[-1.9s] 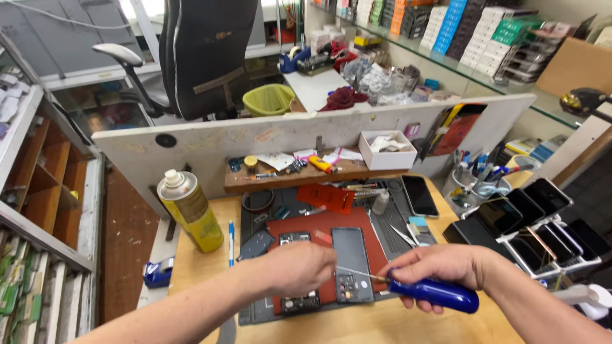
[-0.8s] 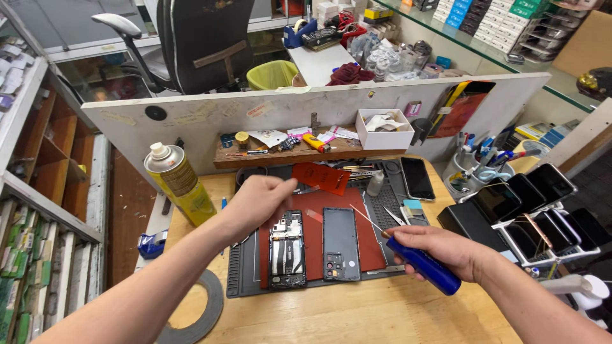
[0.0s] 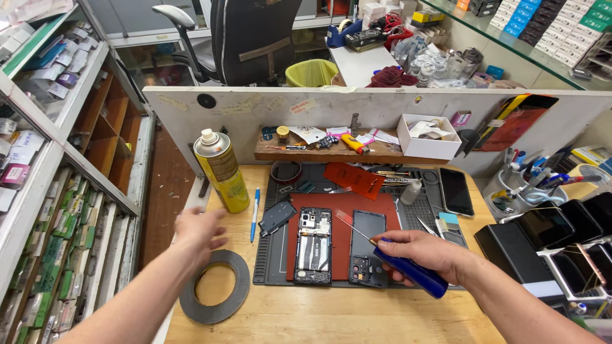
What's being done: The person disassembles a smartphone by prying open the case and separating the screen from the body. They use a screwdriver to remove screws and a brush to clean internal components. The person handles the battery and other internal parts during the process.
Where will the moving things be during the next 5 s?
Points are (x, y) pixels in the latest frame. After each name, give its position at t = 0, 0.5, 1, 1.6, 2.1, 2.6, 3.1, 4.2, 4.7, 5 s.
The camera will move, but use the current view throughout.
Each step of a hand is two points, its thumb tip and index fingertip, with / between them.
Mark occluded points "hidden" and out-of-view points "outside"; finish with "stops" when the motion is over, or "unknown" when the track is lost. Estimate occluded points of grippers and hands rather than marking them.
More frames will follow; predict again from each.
blue-handled screwdriver tool: (405, 268) (451, 282) (433, 296) (433, 294) (437, 290) (430, 293) (432, 293) (406, 253) (398, 253) (400, 267)
dark grey phone back cover: (368, 248) (368, 248) (377, 248) (385, 252) (389, 253) (388, 252) (389, 253) (384, 251) stops
left hand: (224, 212)/(203, 208) (363, 253)/(358, 224) (373, 250)/(353, 224) (375, 248)/(375, 249) stops
right hand: (381, 243)/(372, 243) (430, 249)/(423, 249) (416, 289)/(411, 268) (419, 289)/(413, 270) (423, 288)/(419, 267) (419, 292)/(415, 271) (418, 289)/(414, 269) (396, 255)/(393, 235) (394, 258)/(390, 237) (395, 272)/(388, 248)

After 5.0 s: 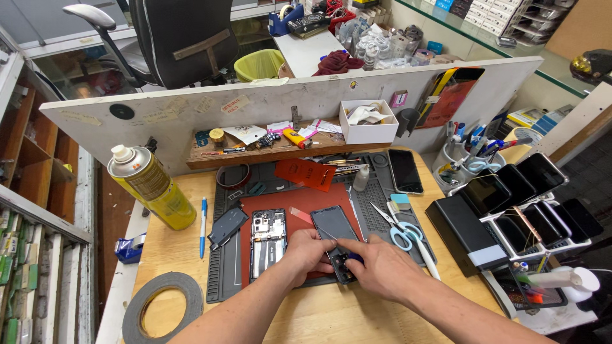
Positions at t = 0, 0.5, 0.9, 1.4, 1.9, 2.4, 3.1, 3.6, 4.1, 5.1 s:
blue-handled screwdriver tool: (353, 257) (353, 254) (344, 244) (343, 241) (341, 239) (343, 240) (344, 241) (352, 240) (353, 239) (362, 241)
right hand: (348, 263)/(341, 240) (347, 261)/(341, 238) (340, 251)/(335, 230) (337, 248)/(335, 229) (337, 246)/(338, 228) (336, 246)/(338, 227) (337, 245)/(339, 227) (345, 245)/(346, 226) (345, 245)/(346, 227) (351, 241)/(352, 226)

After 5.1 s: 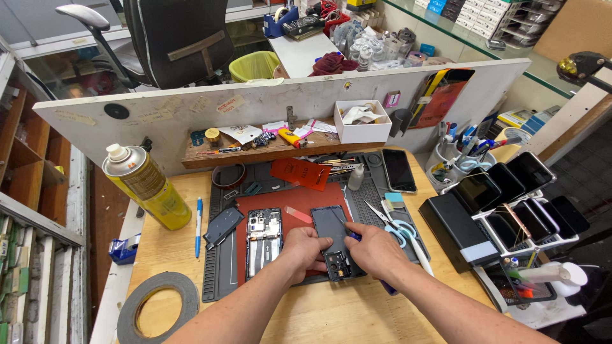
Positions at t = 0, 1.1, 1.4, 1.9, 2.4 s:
blue-handled screwdriver tool: (358, 239) (364, 237) (365, 240) (391, 255) (381, 262)
dark grey phone back cover: (336, 243) (338, 242) (339, 242) (319, 232) (319, 232)
left hand: (331, 238)/(323, 242) (331, 238)/(324, 242) (331, 239)/(324, 243) (319, 234)/(317, 230) (316, 233)/(315, 231)
right hand: (347, 239)/(348, 224) (352, 239)/(352, 224) (353, 239)/(355, 226) (370, 252)/(367, 234) (367, 265)/(362, 242)

